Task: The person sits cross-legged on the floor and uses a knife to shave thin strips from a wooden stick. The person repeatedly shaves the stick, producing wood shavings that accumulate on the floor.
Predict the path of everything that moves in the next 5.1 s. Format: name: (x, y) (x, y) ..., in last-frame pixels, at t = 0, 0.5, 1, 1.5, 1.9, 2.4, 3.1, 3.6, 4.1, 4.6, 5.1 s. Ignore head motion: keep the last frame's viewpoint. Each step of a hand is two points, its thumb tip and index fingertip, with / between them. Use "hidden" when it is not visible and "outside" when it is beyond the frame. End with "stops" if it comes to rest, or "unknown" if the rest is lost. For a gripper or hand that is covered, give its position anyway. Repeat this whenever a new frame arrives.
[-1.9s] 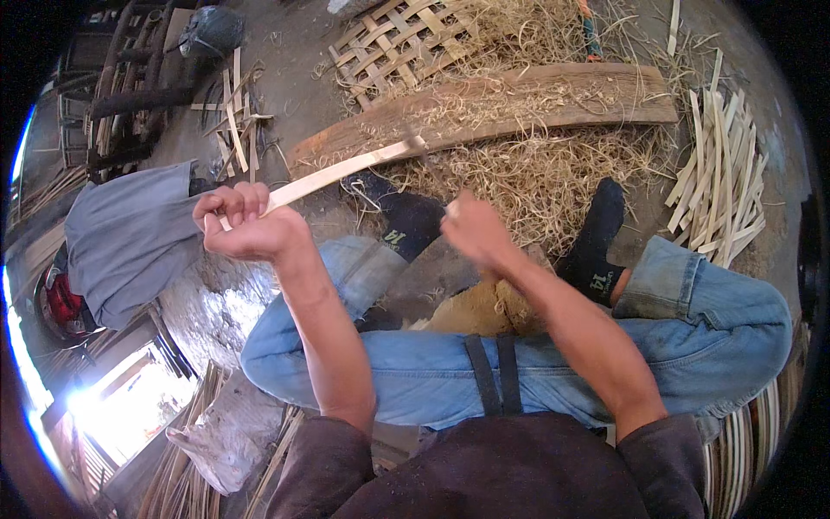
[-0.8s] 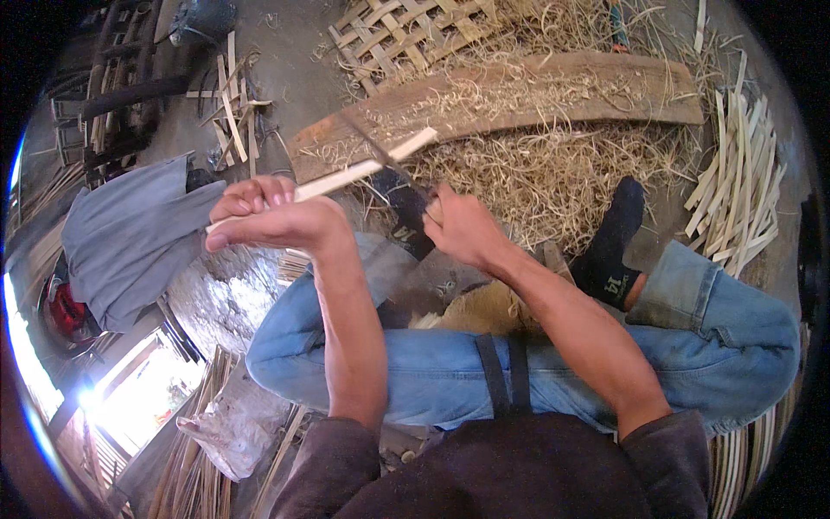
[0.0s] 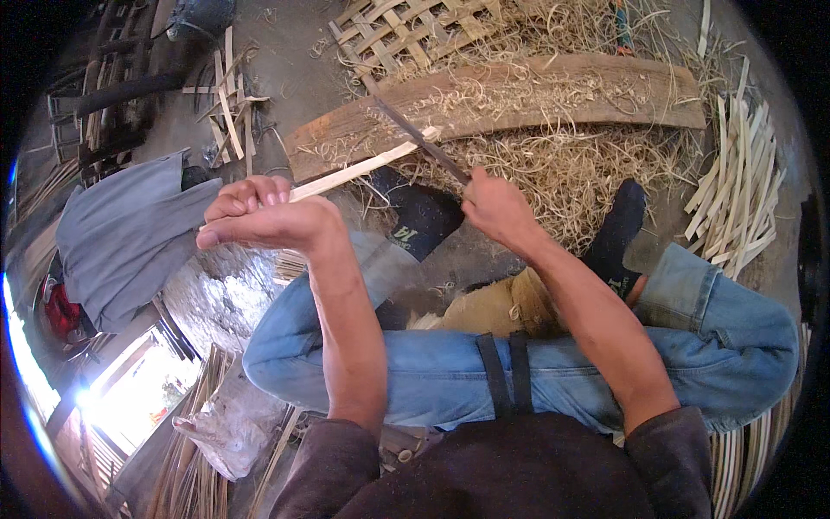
flat pale bamboo strip: (320, 184) (309, 187) (320, 183) (332, 175) (333, 173) (317, 174) (325, 171) (320, 178) (305, 179) (306, 162) (312, 177)
long knife with wooden handle: (433, 151) (458, 156) (384, 182) (402, 183) (421, 153) (361, 188) (400, 160) (427, 150) (438, 157) (425, 155) (350, 194)
left hand: (191, 254)/(237, 205) (185, 264)/(225, 212) (197, 264)/(234, 207) (193, 236)/(230, 203) (195, 232)/(228, 203) (196, 226)/(227, 197) (200, 234)/(248, 205) (203, 237)/(249, 207) (193, 268)/(218, 211) (207, 194)/(211, 183) (204, 256)/(245, 218)
right hand: (458, 201)/(469, 191) (486, 202)/(497, 189) (430, 238)/(441, 215) (423, 230)/(439, 215) (454, 209)/(466, 193) (405, 241)/(421, 217) (428, 215)/(442, 194) (456, 207)/(467, 191) (457, 211)/(470, 192) (437, 214)/(457, 199) (390, 251)/(407, 223)

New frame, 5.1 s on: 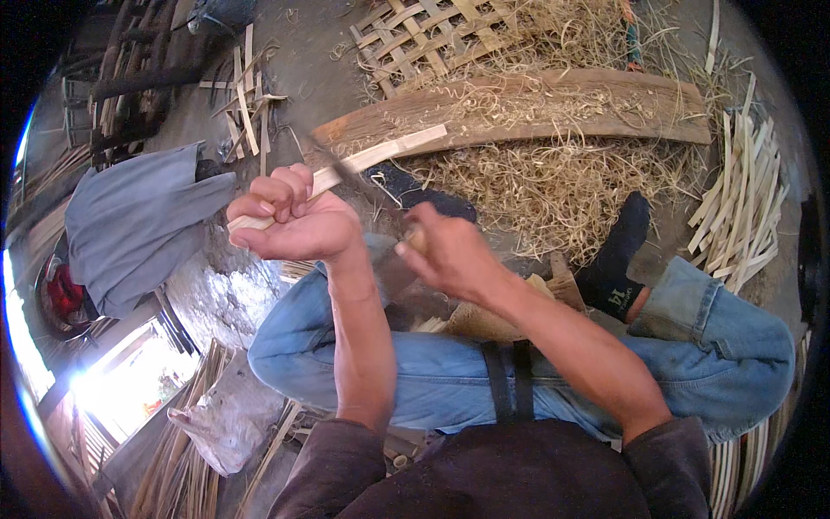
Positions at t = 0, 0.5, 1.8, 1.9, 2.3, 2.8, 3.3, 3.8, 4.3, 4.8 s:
flat pale bamboo strip: (335, 173) (324, 176) (316, 200) (316, 198) (313, 201) (309, 198) (310, 201) (312, 203) (344, 183) (348, 183)
long knife with wooden handle: (367, 195) (401, 177) (379, 210) (388, 191) (375, 194) (357, 205) (388, 199) (419, 180) (395, 180) (397, 181)
left hand: (223, 240)/(266, 208) (209, 241)/(236, 210) (186, 300)/(225, 258) (184, 294)/(224, 250) (181, 289)/(220, 255) (169, 286)/(211, 246) (168, 257)/(208, 231) (181, 239)/(219, 224) (242, 219)/(289, 203) (245, 236)/(298, 209)
right hand: (403, 252)/(420, 226) (437, 233)/(450, 218) (424, 254)/(429, 228) (432, 244)/(438, 218) (436, 244)/(445, 224) (407, 263)/(421, 239) (412, 260)/(425, 251) (438, 228)/(455, 211) (431, 236)/(445, 217) (432, 228)/(447, 207)

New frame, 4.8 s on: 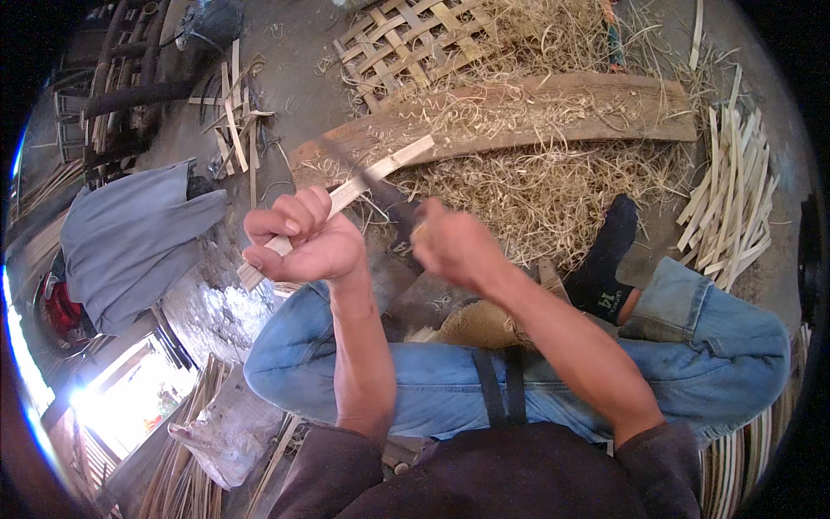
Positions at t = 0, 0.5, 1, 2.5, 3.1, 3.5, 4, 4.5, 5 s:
long knife with wooden handle: (385, 195) (392, 189) (391, 182) (457, 170) (424, 187) (406, 188) (407, 186) (410, 183) (437, 170)
left hand: (238, 255)/(288, 228) (245, 258)/(286, 230) (239, 252)/(279, 230) (231, 240)/(270, 227) (235, 226)/(269, 223) (242, 213)/(269, 223) (238, 215)/(272, 214) (246, 219)/(283, 218) (241, 265)/(281, 209)
right hand: (421, 240)/(435, 218) (427, 239)/(437, 217) (433, 235)/(441, 214) (480, 217)/(492, 203) (449, 233)/(465, 222) (429, 229)/(449, 216) (425, 236)/(442, 224) (442, 237)/(456, 224) (446, 235)/(470, 211)

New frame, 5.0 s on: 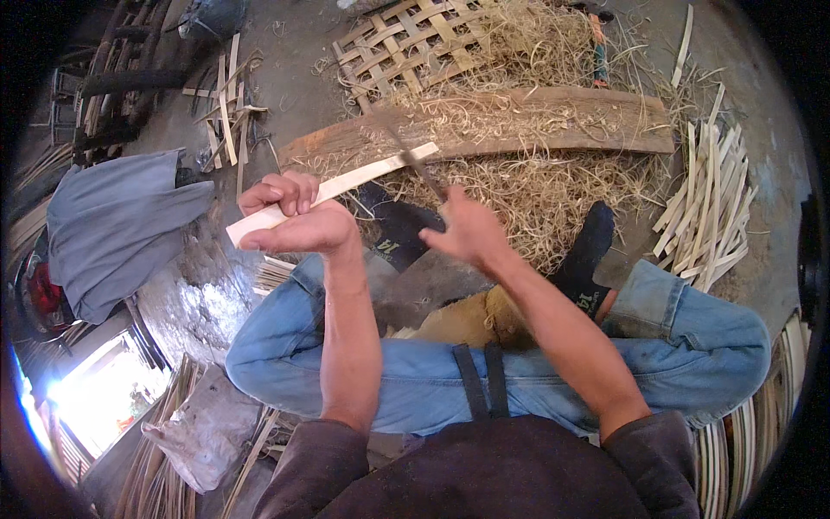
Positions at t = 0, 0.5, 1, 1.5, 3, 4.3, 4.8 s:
long knife with wooden handle: (423, 171) (423, 171) (433, 173) (447, 170) (448, 165) (410, 174) (452, 180)
left hand: (233, 246)/(275, 195) (227, 245)/(272, 201) (226, 249)/(270, 204) (226, 244)/(268, 200) (263, 212)/(305, 192) (267, 200)/(295, 183) (270, 197)/(296, 183)
right hand: (429, 234)/(453, 212) (448, 218)/(458, 208) (452, 218)/(462, 205) (467, 221)/(478, 205) (473, 216)/(482, 200) (437, 225)/(447, 208) (455, 215)/(468, 197)

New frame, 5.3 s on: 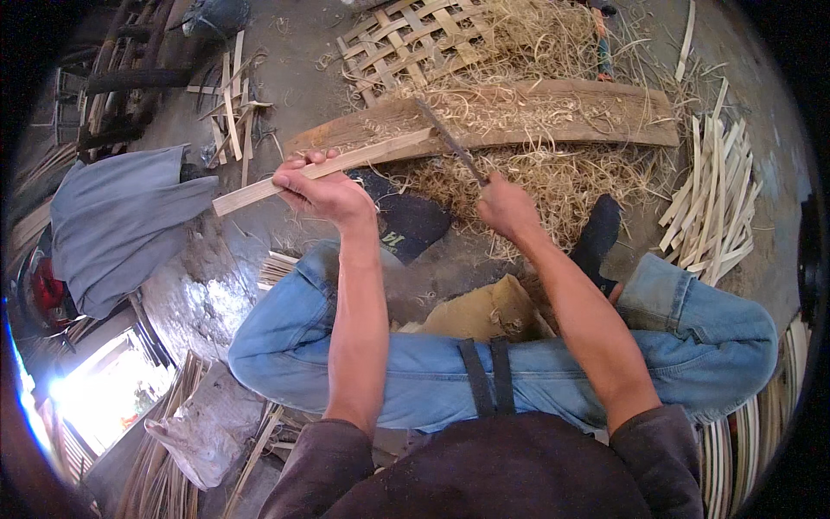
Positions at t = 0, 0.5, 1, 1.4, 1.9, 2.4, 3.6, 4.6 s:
flat pale bamboo strip: (324, 167) (324, 167) (315, 166) (351, 178) (450, 177) (446, 210) (464, 223) (340, 188)
long knife with wooden handle: (462, 154) (428, 165) (448, 163) (493, 149) (540, 90) (479, 194) (529, 154) (453, 163)
left hand: (269, 177)/(294, 165) (291, 163)/(309, 158) (274, 178)/(292, 165) (289, 184)/(299, 188) (402, 260)/(399, 219) (444, 236)/(468, 247) (453, 252)/(475, 274) (334, 193)/(355, 167)
right hand: (478, 199)/(489, 186) (437, 217)/(451, 203) (463, 210)/(477, 200) (454, 158)/(464, 159) (498, 110)/(503, 112) (545, 248)/(549, 223) (583, 192)/(590, 169) (485, 203)/(490, 188)

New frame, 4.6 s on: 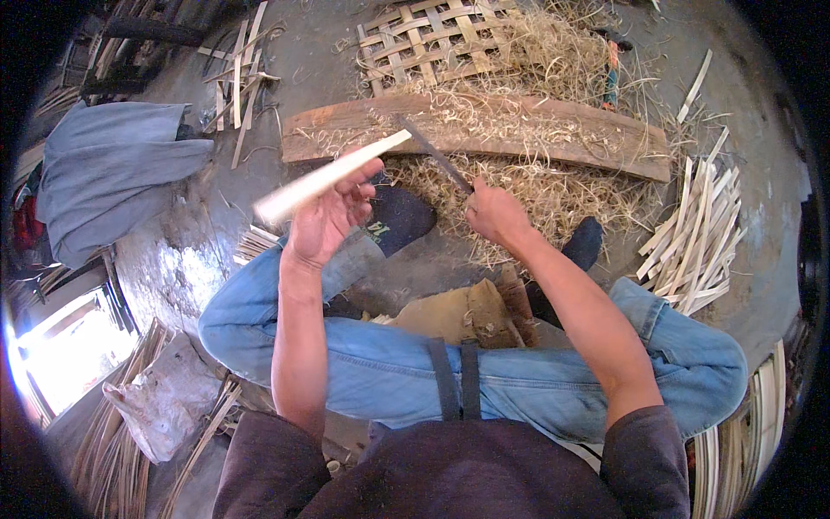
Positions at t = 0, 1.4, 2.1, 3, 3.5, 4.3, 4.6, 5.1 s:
flat pale bamboo strip: (337, 170) (316, 168) (314, 175) (312, 175) (316, 175) (419, 200) (370, 169) (334, 141)
long knife with wooden handle: (447, 166) (415, 172) (415, 179) (431, 175) (450, 159) (457, 84) (462, 102) (414, 178)
left hand: (331, 173)/(354, 152) (249, 173)/(281, 176) (248, 176)/(280, 182) (254, 175)/(279, 180) (248, 185)/(281, 189) (399, 114)/(407, 110) (314, 96)/(311, 90) (238, 143)/(205, 137)
right hand: (472, 209)/(480, 195) (451, 211)/(461, 204) (444, 223)/(453, 211) (466, 216)/(474, 206) (442, 197)/(454, 191) (433, 147)/(437, 111) (430, 147)/(447, 137) (389, 219)/(403, 198)

